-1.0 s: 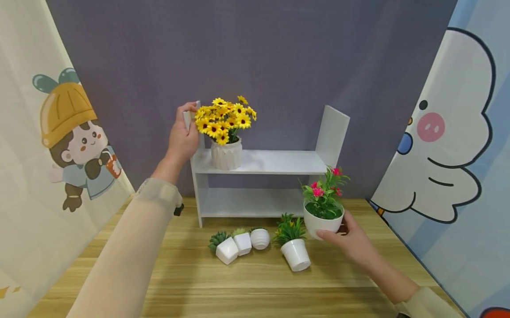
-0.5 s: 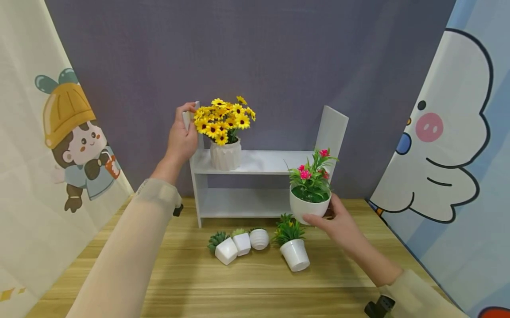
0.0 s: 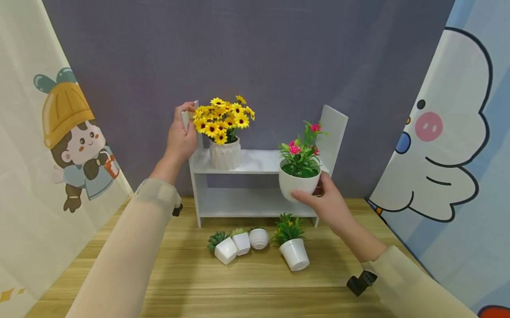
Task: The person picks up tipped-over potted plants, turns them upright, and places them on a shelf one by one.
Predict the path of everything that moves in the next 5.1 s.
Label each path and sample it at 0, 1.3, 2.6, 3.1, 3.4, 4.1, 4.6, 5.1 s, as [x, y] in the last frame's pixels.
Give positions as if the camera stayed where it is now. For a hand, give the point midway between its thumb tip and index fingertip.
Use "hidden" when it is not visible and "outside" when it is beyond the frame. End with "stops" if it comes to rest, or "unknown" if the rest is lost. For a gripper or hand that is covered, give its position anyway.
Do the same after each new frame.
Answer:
pink flowers in white pot: [300, 175] [284, 152] [275, 145] [270, 144] stops
right hand: [304, 183] [288, 159] [278, 153] [273, 153] [272, 153] [270, 154] [271, 156] [275, 164]

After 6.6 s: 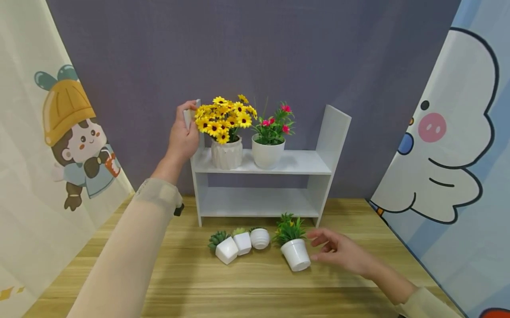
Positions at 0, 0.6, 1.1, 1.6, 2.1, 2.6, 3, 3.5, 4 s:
right hand: [313, 248] [314, 258] [310, 256] [304, 253] [301, 253] [300, 252] [301, 252] [305, 253] [309, 256]

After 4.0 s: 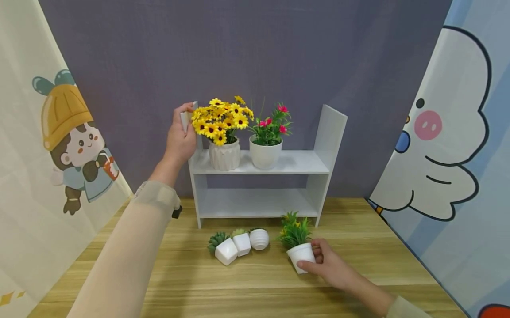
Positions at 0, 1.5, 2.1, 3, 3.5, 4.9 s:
right hand: [308, 256] [311, 254] [311, 251] [309, 256] [307, 253] [301, 248]

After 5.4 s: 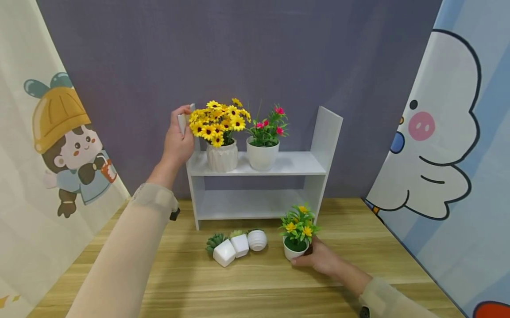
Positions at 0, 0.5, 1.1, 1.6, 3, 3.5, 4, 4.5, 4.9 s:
leafy yellow-flowered plant in white pot: [296, 238] [296, 239] [298, 238] [299, 229] [312, 177] [313, 161] [310, 155] [309, 153] [307, 152]
right hand: [297, 248] [300, 251] [302, 250] [302, 241] [314, 190] [314, 173] [312, 166] [314, 163] [309, 161]

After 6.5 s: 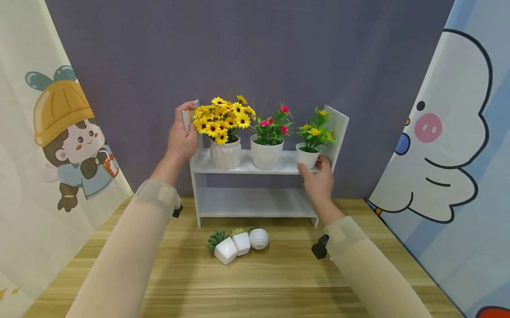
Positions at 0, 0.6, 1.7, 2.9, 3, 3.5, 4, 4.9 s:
right hand: [312, 159] [314, 163] [303, 231] [279, 254] [277, 252] [269, 243] [265, 240] [262, 237]

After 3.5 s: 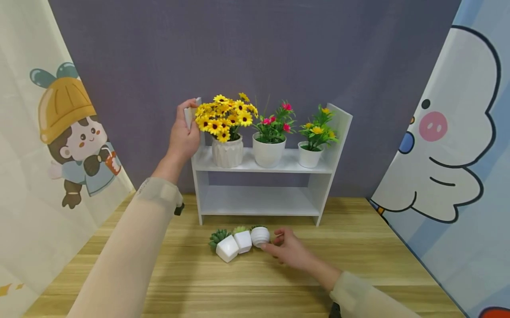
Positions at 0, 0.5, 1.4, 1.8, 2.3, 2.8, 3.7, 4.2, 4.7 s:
succulent in round ribbed pot: [260, 237] [260, 236] [260, 236] [260, 236] [263, 236] [264, 237] [267, 240] [267, 242] [268, 244]

